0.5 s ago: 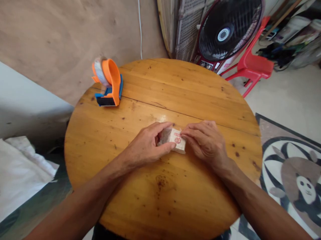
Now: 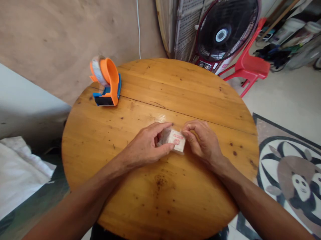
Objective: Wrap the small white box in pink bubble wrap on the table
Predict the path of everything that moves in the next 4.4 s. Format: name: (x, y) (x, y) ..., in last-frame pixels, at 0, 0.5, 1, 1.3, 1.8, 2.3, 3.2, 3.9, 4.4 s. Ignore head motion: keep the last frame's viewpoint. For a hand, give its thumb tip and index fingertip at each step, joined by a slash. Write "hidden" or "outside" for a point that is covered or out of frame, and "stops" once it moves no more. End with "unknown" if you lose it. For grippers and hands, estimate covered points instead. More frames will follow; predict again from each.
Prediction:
left hand: (172, 144)/(174, 125) (173, 149)/(175, 123) (174, 147)/(173, 122) (172, 144)/(172, 125) (173, 142)/(174, 131) (171, 145)/(168, 124) (160, 150)/(169, 133) (158, 148)/(168, 139) (158, 147)/(165, 126)
right hand: (185, 132)/(185, 135) (187, 131)/(186, 135) (179, 145)/(180, 130) (180, 150)/(180, 123) (181, 148)/(182, 123) (185, 156)/(188, 124) (187, 156)/(183, 141) (189, 155)/(187, 140) (193, 156)/(192, 137)

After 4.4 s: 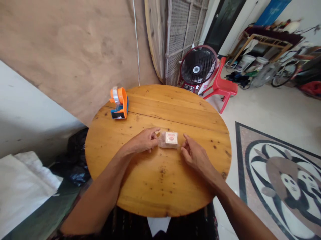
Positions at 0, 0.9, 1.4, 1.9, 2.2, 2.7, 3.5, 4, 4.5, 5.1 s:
small white box with red logo: (171, 139) (170, 140) (170, 139) (169, 139) (171, 142) (172, 141) (175, 148) (175, 151) (176, 153) hidden
pink bubble wrap sheet: (169, 140) (169, 141) (169, 140) (168, 140) (169, 140) (171, 140) (173, 141) (173, 142) (174, 142) (176, 140)
left hand: (159, 143)/(163, 130) (159, 146)/(162, 146) (162, 140)/(164, 137) (170, 139)/(163, 140) (171, 143)/(165, 138) (171, 148)/(169, 124) (171, 156)/(170, 135) (168, 157)/(170, 144) (164, 163)/(173, 155) (176, 149)/(177, 140)
right hand: (183, 147)/(182, 136) (180, 148)/(176, 144) (173, 137)/(170, 131) (173, 131)/(171, 134) (173, 132)/(173, 136) (177, 124)/(177, 127) (179, 120)/(180, 123) (176, 118)/(178, 120) stops

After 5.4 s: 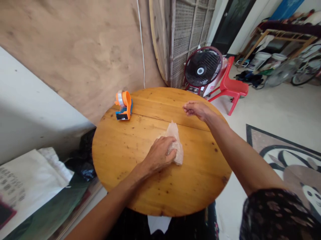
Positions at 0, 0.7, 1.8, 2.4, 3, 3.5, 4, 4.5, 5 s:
small white box with red logo: hidden (171, 151) (172, 149) (172, 149) (172, 149) (172, 149) (172, 149) (171, 147) (193, 139)
pink bubble wrap sheet: (174, 142) (177, 141) (174, 142) (172, 140) (170, 152) (171, 154) (167, 156) stops
left hand: (173, 151)/(176, 141) (172, 148)/(173, 142) (156, 134)/(154, 138) (153, 132)/(152, 134) (155, 136)/(156, 140) (161, 142)/(173, 131) (166, 141)/(174, 134) (163, 144)/(174, 133) (163, 144)/(174, 139)
right hand: (184, 107)/(185, 108) (185, 128)/(187, 134) (190, 129)/(192, 136) (192, 129)/(192, 132) (190, 129)/(191, 129) (193, 131)/(190, 131) (183, 143)/(173, 136) (181, 140)/(178, 128) (191, 147)/(193, 134)

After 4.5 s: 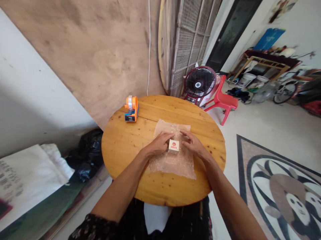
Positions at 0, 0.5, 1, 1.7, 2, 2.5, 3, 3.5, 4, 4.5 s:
small white box with red logo: (174, 147) (193, 140) (205, 144) stops
left hand: (167, 144)/(177, 135) (167, 144)/(177, 140) (165, 144)/(175, 142) (166, 145)/(177, 139) (164, 141)/(169, 134) (164, 141)/(167, 133) (170, 143)/(171, 136) (170, 153)/(168, 134) (167, 154)/(169, 137) (160, 152)/(165, 137)
right hand: (183, 142)/(179, 131) (191, 146)/(193, 137) (196, 150)/(192, 145) (174, 138)/(174, 131) (174, 138)/(175, 131) (173, 138)/(175, 131) (173, 138)/(175, 130) (177, 137)/(176, 130) (176, 139)/(177, 130) (178, 154)/(175, 132)

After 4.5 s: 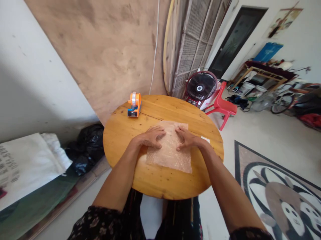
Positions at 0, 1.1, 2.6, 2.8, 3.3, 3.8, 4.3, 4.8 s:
small white box with red logo: (206, 140) hidden (172, 140) (175, 140) (171, 139) stops
left hand: (160, 147)/(166, 134) (168, 154)/(173, 138) (169, 154)/(174, 136) (166, 151)/(172, 137) (163, 146)/(173, 135) (164, 146)/(174, 132) (162, 147)/(173, 131) (167, 144)/(177, 133)
right hand: (178, 151)/(175, 130) (187, 147)/(185, 131) (170, 139)/(171, 140) (172, 141)/(178, 141) (170, 146)/(170, 132) (172, 145)/(171, 134) (171, 145)/(170, 135) (172, 147)/(171, 131)

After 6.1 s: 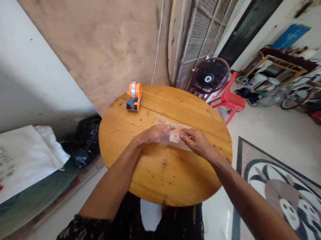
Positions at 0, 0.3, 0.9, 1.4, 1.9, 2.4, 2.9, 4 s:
pink bubble wrap sheet: (172, 135) (175, 134) (178, 137) (178, 137) (176, 133) (176, 135) (178, 136) (183, 136)
left hand: (171, 128)/(176, 131) (172, 139)/(175, 129) (173, 132)/(174, 133) (175, 132)/(174, 133) (174, 132)/(174, 133) (159, 133)/(154, 137) (165, 134)/(160, 135) (179, 137)/(178, 139)
right hand: (182, 136)/(183, 142) (182, 134)/(182, 136) (184, 135)/(181, 135) (185, 135)/(181, 134) (178, 137)/(178, 138) (179, 137)/(177, 138) stops

